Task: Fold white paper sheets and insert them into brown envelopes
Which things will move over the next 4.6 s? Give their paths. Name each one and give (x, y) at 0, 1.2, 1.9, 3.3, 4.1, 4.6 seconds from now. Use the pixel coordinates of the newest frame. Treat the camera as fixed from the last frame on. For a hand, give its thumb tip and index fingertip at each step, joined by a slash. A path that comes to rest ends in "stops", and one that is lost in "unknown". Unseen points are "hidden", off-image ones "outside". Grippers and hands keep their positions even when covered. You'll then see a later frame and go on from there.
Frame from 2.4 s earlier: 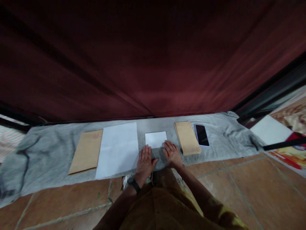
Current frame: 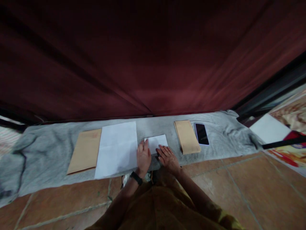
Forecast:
left hand: (148, 149)/(148, 140) (155, 165)/(151, 152) (171, 152)/(169, 143) (169, 145)/(166, 136) (161, 164)/(160, 151) (159, 168)/(157, 153)
right hand: (160, 158)/(157, 150) (165, 158)/(164, 147) (165, 158)/(164, 149) (167, 160)/(166, 150) (161, 159)/(159, 150) (164, 159)/(162, 149)

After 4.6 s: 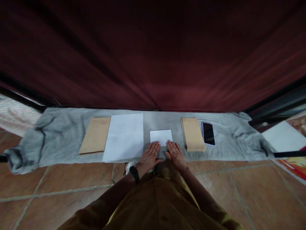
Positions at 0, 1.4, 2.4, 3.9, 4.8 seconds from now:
left hand: (162, 160)/(161, 146) (158, 159)/(156, 146) (162, 146)/(160, 136) (158, 146)/(153, 135) (167, 155)/(167, 145)
right hand: (167, 153)/(167, 143) (159, 145)/(158, 138) (167, 141)/(168, 132) (172, 154)/(171, 146) (169, 154)/(168, 145)

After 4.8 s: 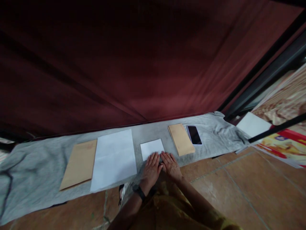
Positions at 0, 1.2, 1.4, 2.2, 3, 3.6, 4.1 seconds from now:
left hand: (160, 165)/(159, 155) (148, 156)/(146, 154) (149, 153)/(148, 152) (146, 156)/(145, 152) (143, 154)/(144, 149) (149, 161)/(151, 154) (151, 171)/(148, 161)
right hand: (163, 164)/(160, 155) (161, 162)/(158, 153) (160, 156)/(156, 151) unknown

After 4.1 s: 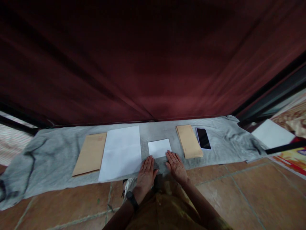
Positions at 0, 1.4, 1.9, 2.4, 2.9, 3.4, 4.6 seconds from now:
brown envelope: (90, 153) (90, 153) (88, 152) (104, 153) (120, 155) (117, 159) (117, 160)
left hand: (156, 170)/(154, 159) (104, 155)/(94, 150) (86, 161)/(71, 159) unknown
right hand: (168, 163)/(166, 154) (157, 157)/(155, 149) (157, 157)/(155, 149) (157, 156)/(155, 149) (157, 156)/(155, 149) (157, 157)/(155, 148) (162, 156)/(159, 149)

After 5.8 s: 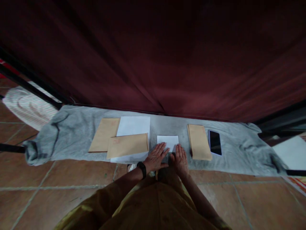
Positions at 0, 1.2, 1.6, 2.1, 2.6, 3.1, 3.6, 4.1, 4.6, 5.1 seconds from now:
left hand: (167, 167)/(169, 149) (163, 147)/(164, 138) (164, 148)/(165, 138) (167, 157)/(170, 147) (164, 163)/(164, 151) (164, 165)/(164, 152) (162, 165)/(161, 153) (166, 166)/(166, 153) (163, 153)/(164, 143) (163, 150)/(162, 139)
right hand: (172, 156)/(176, 147) (167, 145)/(166, 139) (171, 144)/(173, 137) (173, 146)/(176, 138) (173, 146)/(176, 138) (166, 160)/(165, 150) (173, 163)/(172, 152) (172, 161)/(171, 151) (170, 160)/(169, 151) (171, 159)/(169, 151)

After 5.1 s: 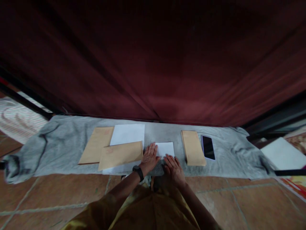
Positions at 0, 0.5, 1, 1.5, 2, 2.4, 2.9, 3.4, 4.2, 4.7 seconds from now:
left hand: (158, 157)/(157, 146) (158, 157)/(158, 146) (161, 168)/(162, 156) (157, 175)/(156, 161) (149, 168)/(151, 156) (140, 159)/(138, 147) (141, 160)/(143, 150) (142, 159)/(146, 152) (159, 170)/(161, 158) (156, 170)/(159, 158)
right hand: (167, 167)/(164, 158) (166, 154)/(165, 146) (166, 154)/(167, 146) (166, 154)/(167, 146) (166, 154)/(167, 146) (166, 154)/(167, 146) (166, 154)/(167, 146) (167, 154)/(167, 146) (163, 156)/(163, 148) (172, 157)/(172, 149)

